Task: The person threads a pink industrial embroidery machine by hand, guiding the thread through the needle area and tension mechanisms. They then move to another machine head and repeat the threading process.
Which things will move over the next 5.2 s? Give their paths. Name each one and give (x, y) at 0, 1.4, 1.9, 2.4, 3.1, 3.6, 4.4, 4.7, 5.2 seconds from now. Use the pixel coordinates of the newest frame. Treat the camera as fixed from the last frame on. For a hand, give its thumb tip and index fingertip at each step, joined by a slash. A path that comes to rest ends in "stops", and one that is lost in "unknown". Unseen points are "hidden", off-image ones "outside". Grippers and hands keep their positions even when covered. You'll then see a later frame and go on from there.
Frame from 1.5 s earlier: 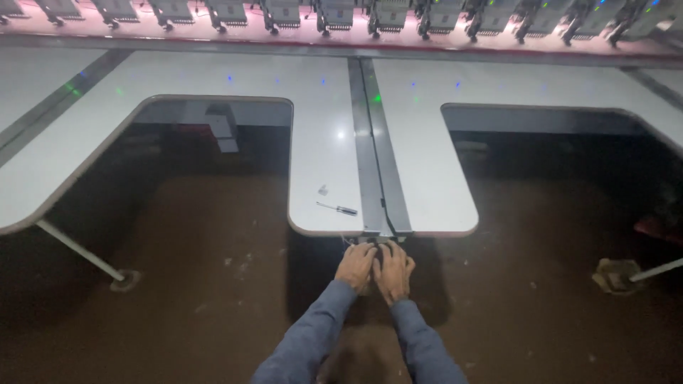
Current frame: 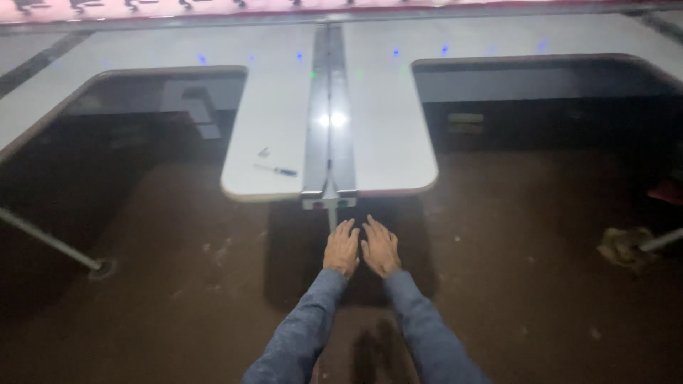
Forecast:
left hand: (357, 257)/(357, 230) (585, 109)/(588, 95) (602, 51)/(606, 38) (587, 7)/(589, 1) outside (446, 13)/(444, 6) (384, 14)/(384, 12) (394, 7)/(391, 1) (396, 5)/outside
right hand: (363, 240)/(364, 225) (595, 102)/(600, 88) (614, 49)/(618, 30) (590, 5)/outside outside (447, 8)/outside (387, 5)/(389, 6) (395, 1)/(396, 1) outside

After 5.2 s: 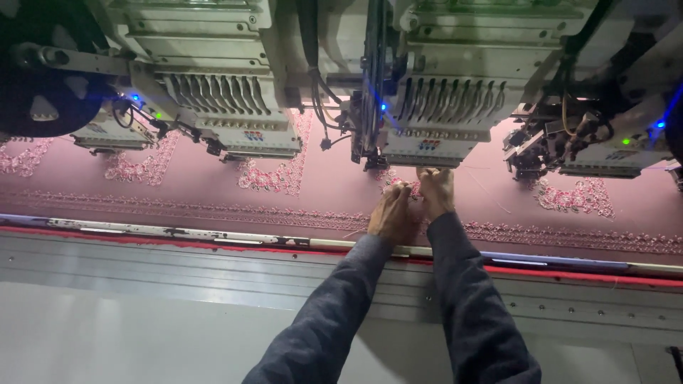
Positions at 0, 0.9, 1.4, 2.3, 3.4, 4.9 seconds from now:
thin pink embroidery thread: (418, 177) (411, 197) (411, 214) (438, 203) (419, 200) (401, 254)
left hand: (420, 224)/(412, 191) (399, 198)/(404, 184) (408, 190)/(419, 188) (433, 234)/(442, 238) (413, 208)/(425, 208) (379, 224)/(382, 228)
right hand: (422, 168)/(422, 161) (421, 202)/(414, 191) (419, 237)/(404, 226) (441, 173)/(440, 173) (414, 196)/(409, 183) (411, 257)/(409, 254)

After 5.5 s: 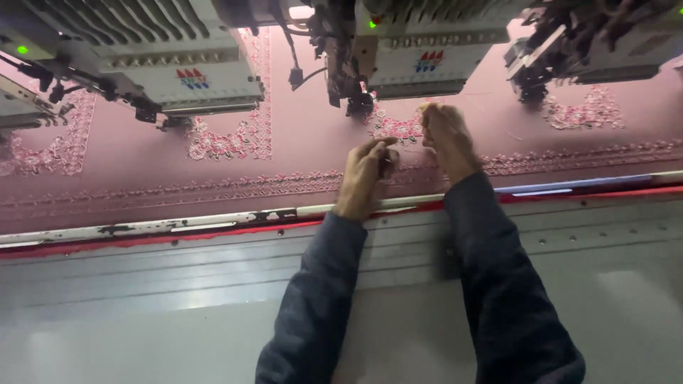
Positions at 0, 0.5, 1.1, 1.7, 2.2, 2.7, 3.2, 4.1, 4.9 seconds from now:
thin pink embroidery thread: (411, 147) (389, 133) (392, 126) (400, 113) (402, 107) (416, 106) (422, 106) stops
left hand: (382, 143)/(395, 142) (380, 144)/(390, 137) (378, 144)/(384, 132) (394, 111)/(398, 114) (395, 105)/(394, 107) (398, 109)/(403, 106) (400, 105)/(406, 101) (404, 114)/(412, 105) (390, 118)/(397, 108)
right hand: (428, 111)/(422, 124) (389, 118)/(394, 115) (394, 112)/(396, 113) (400, 112)/(402, 110) (407, 114)/(408, 109) (426, 99)/(423, 104) (434, 90)/(430, 99) (436, 96)/(435, 96) (433, 98)/(431, 99)

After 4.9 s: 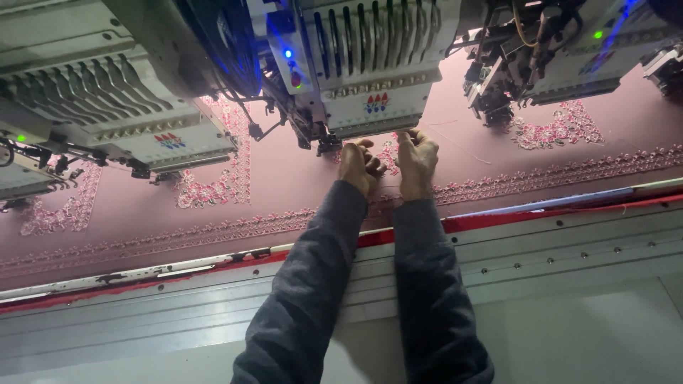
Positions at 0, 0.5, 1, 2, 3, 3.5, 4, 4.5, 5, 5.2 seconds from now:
thin pink embroidery thread: (393, 141) (391, 150) (391, 157) (375, 243) (369, 250) (457, 211) (451, 172) (434, 161) (438, 165) (430, 157)
left hand: (364, 152)/(371, 142) (368, 167)/(379, 165) (362, 202)/(377, 199) (371, 228)/(386, 218) (357, 226)/(381, 216) (429, 216)/(450, 211) (431, 186)/(441, 183) (421, 162)/(423, 160) (410, 163)/(424, 155) (430, 173)/(440, 167)
right hand: (398, 131)/(399, 131) (399, 132)/(398, 134) (405, 133)/(401, 138) (372, 275)/(368, 269) (384, 274)/(374, 269) (482, 194)/(473, 218) (455, 161)/(456, 155) (447, 159)/(454, 162) (450, 148)/(446, 150) (426, 138)/(419, 147)

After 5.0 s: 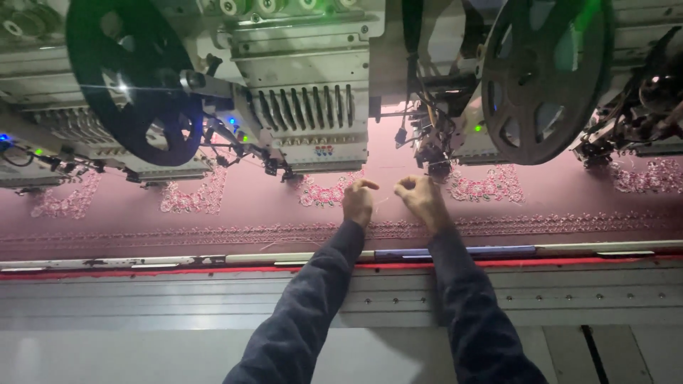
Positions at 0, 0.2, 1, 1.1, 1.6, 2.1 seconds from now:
thin pink embroidery thread: (384, 198) (377, 191) (373, 172) (372, 170) (370, 171) (358, 175)
left hand: (363, 194)/(377, 188) (377, 205)/(387, 201) (370, 188)/(374, 181) (371, 185)/(372, 175) (365, 179)/(364, 182) (348, 182)/(352, 178)
right hand: (391, 186)/(391, 187) (371, 176)/(367, 182) (377, 168)/(380, 167) (376, 172)/(381, 170) (374, 171)/(374, 170) (360, 173)/(365, 178)

